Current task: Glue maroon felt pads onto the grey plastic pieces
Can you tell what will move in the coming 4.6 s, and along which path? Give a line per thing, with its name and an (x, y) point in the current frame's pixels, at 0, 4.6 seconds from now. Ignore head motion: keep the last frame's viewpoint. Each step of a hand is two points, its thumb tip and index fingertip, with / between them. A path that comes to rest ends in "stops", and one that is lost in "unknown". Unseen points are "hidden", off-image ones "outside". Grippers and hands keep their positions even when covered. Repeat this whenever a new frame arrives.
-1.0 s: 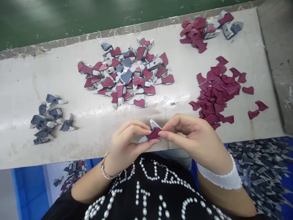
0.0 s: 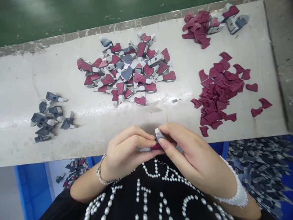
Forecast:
grey plastic piece: (55, 97) (131, 113)
left hand: (162, 154)/(156, 146) (151, 126)/(138, 102)

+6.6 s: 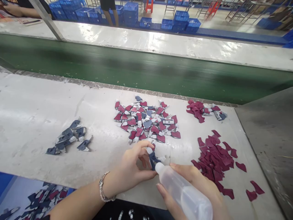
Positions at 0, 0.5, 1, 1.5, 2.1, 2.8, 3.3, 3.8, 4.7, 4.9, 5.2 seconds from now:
translucent glue bottle: hidden (186, 200) (186, 196) (188, 197) (190, 192) (199, 197) (193, 192) (184, 172) (177, 155) (180, 157) (180, 157)
maroon felt pad: hidden hidden hidden hidden hidden hidden hidden hidden hidden (206, 167) (199, 164)
left hand: (156, 173)/(153, 149) (157, 171)/(154, 148) (156, 172)/(157, 152) (156, 168)/(154, 149) (157, 167)/(154, 149) (158, 170)/(154, 149) (159, 171)/(155, 149) (158, 173)/(149, 154) (154, 166)/(152, 157) (155, 167)/(153, 157) (155, 167)/(155, 159)

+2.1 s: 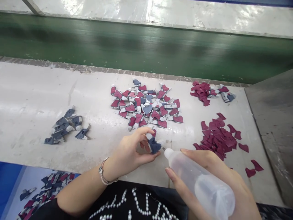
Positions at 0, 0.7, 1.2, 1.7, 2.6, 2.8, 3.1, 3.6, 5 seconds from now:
translucent glue bottle: (200, 183) (212, 189) (204, 183) (190, 158) (180, 140) (183, 141) stops
grey plastic piece: (154, 144) (154, 146) (155, 146) (150, 146) (155, 146) (155, 147) (155, 148) (152, 153) (163, 163)
maroon felt pad: hidden hidden hidden hidden hidden (209, 149) (201, 147) (203, 144) (166, 169)
left hand: (158, 152)/(155, 135) (159, 155)/(155, 134) (160, 156)/(156, 135) (160, 158)/(150, 140) (155, 151)/(153, 143) (155, 152)/(154, 143) (156, 152)/(156, 145) (154, 159)/(151, 152) (164, 175)/(163, 168)
right hand: (172, 166)/(174, 164) (178, 169)/(185, 162) (172, 169)/(180, 160) unknown

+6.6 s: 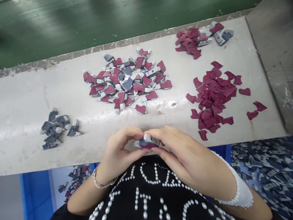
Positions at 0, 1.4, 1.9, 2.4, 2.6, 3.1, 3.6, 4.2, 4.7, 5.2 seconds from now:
translucent glue bottle: (170, 106) (170, 106) (163, 110) (172, 122) (178, 129) (200, 165) (182, 156) (182, 161) (187, 168) (194, 170)
grey plastic piece: (147, 141) (110, 86) hidden hidden hidden hidden hidden hidden hidden hidden
grey plastic piece: (74, 130) (74, 130) (90, 133) (95, 135) (101, 132) (144, 136) stops
left hand: (149, 149)/(144, 139) (115, 97)/(110, 85) (92, 136)/(83, 125) (98, 139)/(99, 133) (109, 138)/(103, 131) (152, 147)/(143, 134) (156, 147)/(146, 134) (153, 144)/(146, 133) (152, 145)/(146, 133) (153, 147)/(145, 133)
right hand: (156, 147)/(144, 141) (175, 124)/(175, 110) (161, 116)/(157, 101) unknown

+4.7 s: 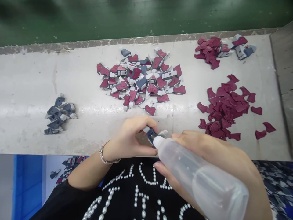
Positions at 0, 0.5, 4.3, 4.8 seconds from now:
translucent glue bottle: (202, 179) (215, 183) hidden (186, 114)
grey plastic piece: (153, 136) (154, 137) (148, 127) (156, 124)
left hand: (161, 148)/(157, 135) (161, 151)/(156, 135) (160, 145)/(147, 126) (156, 133)/(152, 122)
right hand: (153, 163)/(174, 163) (156, 160)/(179, 168) unknown

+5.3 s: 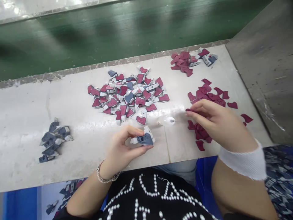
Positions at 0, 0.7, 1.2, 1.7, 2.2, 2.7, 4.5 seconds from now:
grey plastic piece: (145, 139) (153, 143) (158, 144) (160, 149) (160, 150) (159, 153) hidden
maroon felt pad: (189, 111) (157, 150) (159, 151) (159, 156) (158, 158) (159, 162) hidden
left hand: (150, 145)/(143, 136) (157, 152)/(151, 147) (160, 157)/(155, 146) (160, 163)/(157, 154) (160, 163)/(157, 155) (162, 171)/(158, 158) (65, 128)/(68, 120)
right hand: (188, 113)/(190, 116) (159, 152)/(167, 151) (162, 152)/(172, 152) (164, 154)/(161, 151) (164, 153)/(163, 158) (164, 156)/(164, 164) unknown

